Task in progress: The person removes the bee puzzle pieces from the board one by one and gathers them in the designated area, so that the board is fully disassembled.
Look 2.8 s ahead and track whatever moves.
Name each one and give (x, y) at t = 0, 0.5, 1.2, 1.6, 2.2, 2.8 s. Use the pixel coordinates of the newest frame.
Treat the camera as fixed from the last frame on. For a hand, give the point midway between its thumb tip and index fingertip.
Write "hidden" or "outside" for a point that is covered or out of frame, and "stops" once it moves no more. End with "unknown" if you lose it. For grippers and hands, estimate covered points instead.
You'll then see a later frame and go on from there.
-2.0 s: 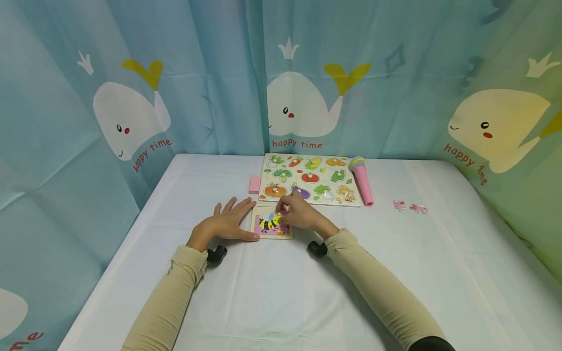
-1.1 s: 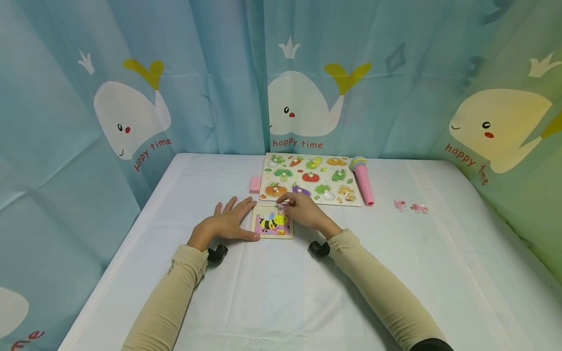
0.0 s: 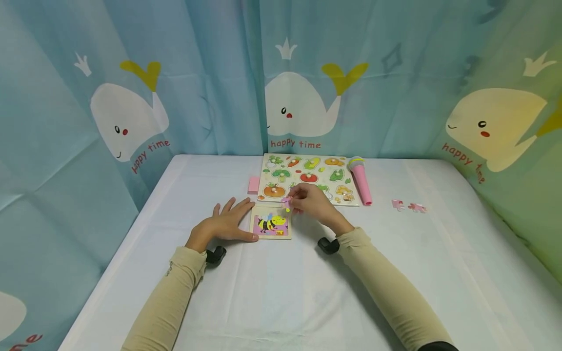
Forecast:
pink jigsaw piece with yellow patch: (287, 204) (301, 199) (321, 194) (335, 193) (356, 192) (380, 191)
right hand: (299, 200) (315, 196) (334, 192) (349, 189) (369, 187) (393, 187)

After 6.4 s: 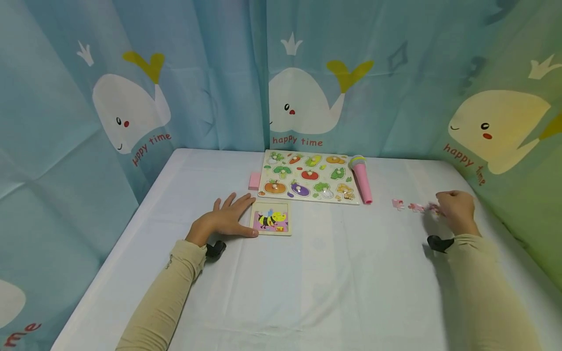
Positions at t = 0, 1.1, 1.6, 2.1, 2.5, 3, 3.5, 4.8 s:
right hand: (449, 195) (369, 169) (331, 176) (302, 188) (291, 195) (278, 205) (274, 214) (274, 211)

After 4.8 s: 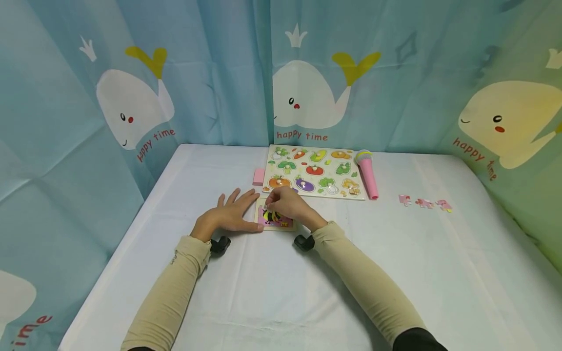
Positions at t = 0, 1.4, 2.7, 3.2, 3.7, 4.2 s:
pink jigsaw piece with bee tail: (266, 212) (265, 209) (299, 201) (312, 202) (328, 199) (344, 199)
right hand: (278, 207) (279, 203) (312, 196) (326, 197) (341, 195) (358, 195)

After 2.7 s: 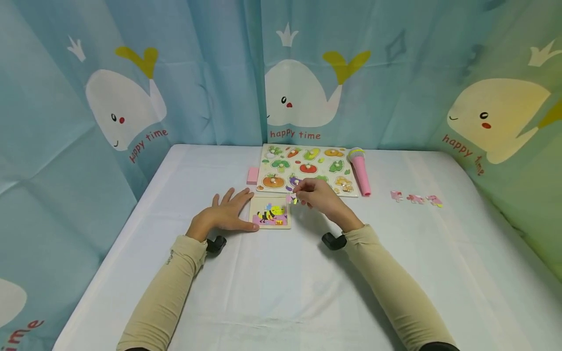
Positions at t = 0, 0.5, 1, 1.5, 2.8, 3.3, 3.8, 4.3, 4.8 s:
pink jigsaw piece with bee tail: (292, 199) (306, 200) (322, 197) (337, 197) (387, 194) (400, 198) (404, 206) (404, 210) (403, 210)
right hand: (305, 194) (319, 195) (334, 192) (351, 192) (400, 189) (412, 194) (418, 201) stops

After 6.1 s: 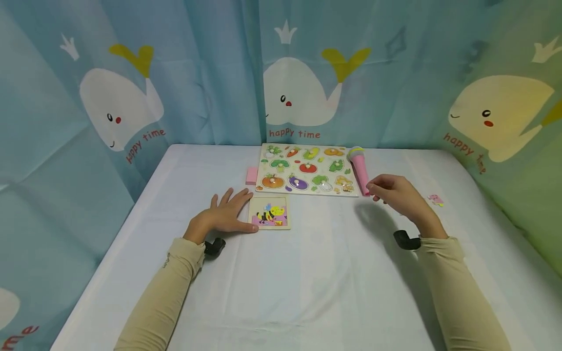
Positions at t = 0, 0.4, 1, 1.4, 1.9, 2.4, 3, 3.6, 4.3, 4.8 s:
right hand: (379, 187) (356, 193) (322, 198) (306, 199) (286, 200) (282, 202) stops

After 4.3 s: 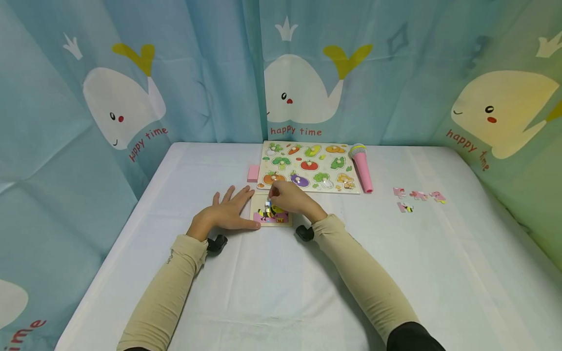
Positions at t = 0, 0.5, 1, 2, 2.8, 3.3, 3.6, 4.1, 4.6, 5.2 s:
jigsaw piece with bee stripes and blue wing: (270, 209) (271, 209) (271, 211) (275, 209) (294, 206) (309, 203) (314, 200) (333, 197) (347, 196) (356, 196)
right hand: (282, 200) (281, 200) (280, 205) (285, 200) (303, 195) (318, 192) (323, 190) (342, 187) (356, 185) (366, 185)

